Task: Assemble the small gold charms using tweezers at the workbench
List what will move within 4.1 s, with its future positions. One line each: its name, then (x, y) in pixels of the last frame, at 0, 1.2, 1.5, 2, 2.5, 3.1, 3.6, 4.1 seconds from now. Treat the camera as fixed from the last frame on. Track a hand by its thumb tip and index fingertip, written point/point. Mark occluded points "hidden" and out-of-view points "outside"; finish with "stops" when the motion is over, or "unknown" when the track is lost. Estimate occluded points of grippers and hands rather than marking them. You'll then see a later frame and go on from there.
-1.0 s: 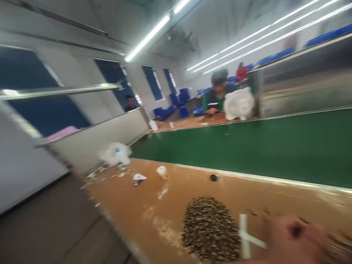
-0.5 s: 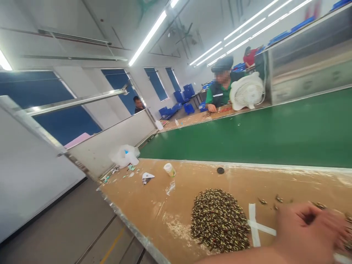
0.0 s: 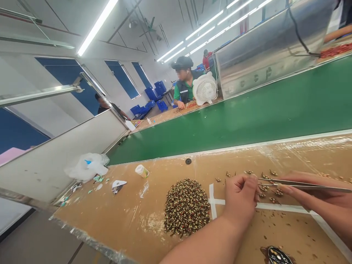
metal tweezers: (305, 186) (308, 184) (304, 178) (298, 179) (311, 196) (314, 180) (316, 181) (313, 183)
small gold charm: hidden (262, 182) (265, 180) (266, 183) (265, 181) (264, 177) (277, 190) (278, 195)
left hand: (256, 175)/(256, 195) (263, 169)/(259, 195) (265, 173)/(267, 193) (265, 175)/(273, 194) (263, 173)/(266, 184) (266, 175)/(268, 184) (277, 189)/(278, 204) (281, 191)/(273, 207)
right hand: (278, 187)/(284, 180) (287, 183)/(287, 185) (293, 176)/(290, 180) (291, 176)/(294, 182) (287, 191)/(282, 191) (293, 177)/(292, 181) (306, 178)/(316, 195) (303, 181)/(307, 194)

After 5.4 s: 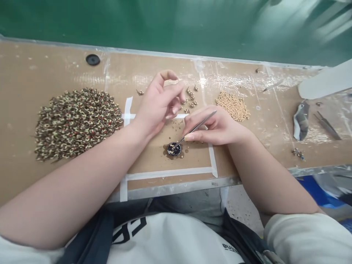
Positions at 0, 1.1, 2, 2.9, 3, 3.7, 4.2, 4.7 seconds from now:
metal tweezers: (195, 129) (192, 131) (212, 82) (229, 78) (229, 77) (227, 78) (228, 80) (230, 80)
left hand: (189, 82)/(177, 83) (187, 83)/(185, 87) (195, 87)/(188, 90) (194, 87)/(182, 92) (195, 86)/(181, 92) (195, 87)/(181, 92) (194, 86)/(179, 91) (194, 86)/(178, 91)
right hand: (184, 142)/(185, 142) (181, 147)/(183, 145) (226, 65)/(222, 93) (223, 68)/(223, 96) (223, 69)/(223, 96) (221, 71)/(220, 96) (221, 72)/(216, 95) (222, 70)/(215, 92)

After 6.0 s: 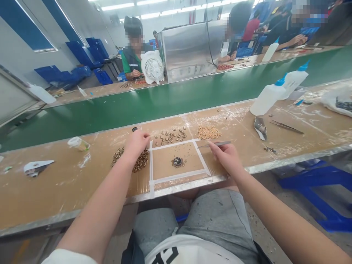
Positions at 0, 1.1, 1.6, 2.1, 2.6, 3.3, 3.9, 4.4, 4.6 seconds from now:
metal tweezers: (215, 144) (218, 141) (212, 138) (199, 147) (191, 143) (193, 140) (193, 141) (192, 148) (192, 156)
small gold charm: hidden hidden (159, 145) (179, 142) (175, 143) (179, 147) (180, 147) (175, 140) (174, 138)
left hand: (149, 138)/(150, 139) (148, 153)/(144, 157) (158, 147)/(159, 147) (178, 141)/(178, 142) (175, 140)/(176, 142) (179, 146)/(180, 148) (180, 147)/(181, 149) (176, 141)/(174, 139) (175, 141)/(172, 136)
right hand: (209, 143)/(211, 151) (210, 142)/(210, 142) (206, 138)/(207, 139) (194, 147)/(192, 146) (184, 143)/(182, 143) (188, 140)/(188, 143) (188, 142)/(188, 144) (188, 148)/(189, 152) (183, 156)/(186, 160)

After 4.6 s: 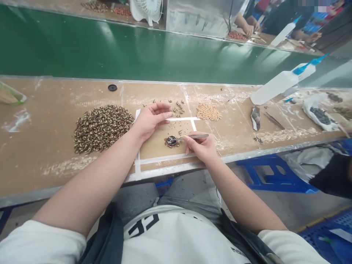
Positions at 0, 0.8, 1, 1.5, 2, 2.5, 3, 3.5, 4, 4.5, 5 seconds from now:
metal tweezers: (193, 137) (190, 138) (193, 136) (198, 125) (195, 118) stops
small gold charm: (172, 111) (171, 110) (170, 110) (173, 118) (173, 120) (174, 118) stops
left hand: (174, 115)/(169, 108) (173, 113)/(168, 109) (172, 112)/(168, 109) (176, 118)/(176, 117) (174, 123)/(176, 120) (176, 119)/(172, 119) stops
right hand: (183, 136)/(183, 141) (179, 137)/(180, 142) (184, 134)/(187, 140) (201, 120)/(199, 130) (191, 115)/(194, 125) (195, 113)/(199, 125) (193, 113)/(195, 125) (193, 113)/(197, 127) (192, 113)/(195, 126) (192, 114)/(194, 126) (192, 114)/(193, 124)

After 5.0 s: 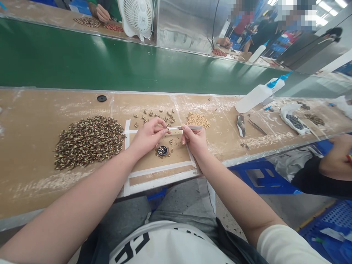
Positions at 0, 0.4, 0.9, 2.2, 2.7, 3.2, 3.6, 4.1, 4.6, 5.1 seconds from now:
gray and white wiping scrap: (241, 125) (241, 125) (241, 125) (241, 125) (238, 121) (182, 142) (184, 172) (209, 172) (199, 168) (200, 162)
small gold charm: (168, 129) (169, 127) (164, 130) (159, 123) (161, 121) (168, 138) (179, 178) (210, 177) (201, 169) (205, 161)
left hand: (167, 130)/(164, 129) (169, 130)/(164, 127) (167, 130)/(162, 127) (159, 124)/(158, 121) (158, 120)/(161, 123) (165, 136)/(167, 136) (180, 183)/(175, 171) (206, 179)/(203, 174) (196, 172)/(199, 168) (198, 167)/(203, 164)
right hand: (182, 125)/(183, 134) (186, 122)/(189, 135) (187, 121)/(188, 131) (244, 124)/(247, 129) (235, 111)/(238, 114) (186, 144)/(182, 139) (205, 177)/(192, 187) (228, 181)/(219, 180) (219, 173)/(210, 170) (223, 168)/(214, 167)

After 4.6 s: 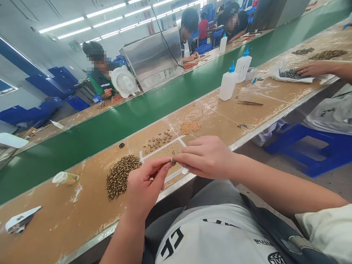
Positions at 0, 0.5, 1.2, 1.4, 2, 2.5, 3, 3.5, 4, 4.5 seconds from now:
metal tweezers: hidden hidden hidden hidden hidden (194, 134) (204, 134) (202, 129) (198, 131) (173, 140)
gray and white wiping scrap: (176, 162) (177, 158) (177, 155) (192, 144) (253, 112) (244, 109) stops
small gold charm: (172, 161) (173, 156) (162, 161) (153, 159) (156, 135) hidden hidden hidden hidden hidden
small gold charm: hidden hidden hidden hidden hidden hidden hidden (169, 152) (160, 145) (160, 145)
left hand: (168, 164)/(171, 162) (169, 161)/(172, 158) (160, 160)/(162, 159) (150, 156)/(153, 154) (155, 135)/(155, 136) (138, 160)/(138, 161) (173, 154)/(172, 153) (166, 155)/(165, 155) (161, 149)/(159, 147) (158, 143)/(161, 146)
right hand: (179, 159)/(177, 160) (182, 156)/(180, 157) (183, 154)/(182, 155) (194, 141)/(188, 139) (220, 108)/(220, 104) (189, 135)/(187, 138) (195, 134)/(198, 137) (195, 131)/(197, 133) (191, 131)/(194, 134) (166, 141)/(165, 143)

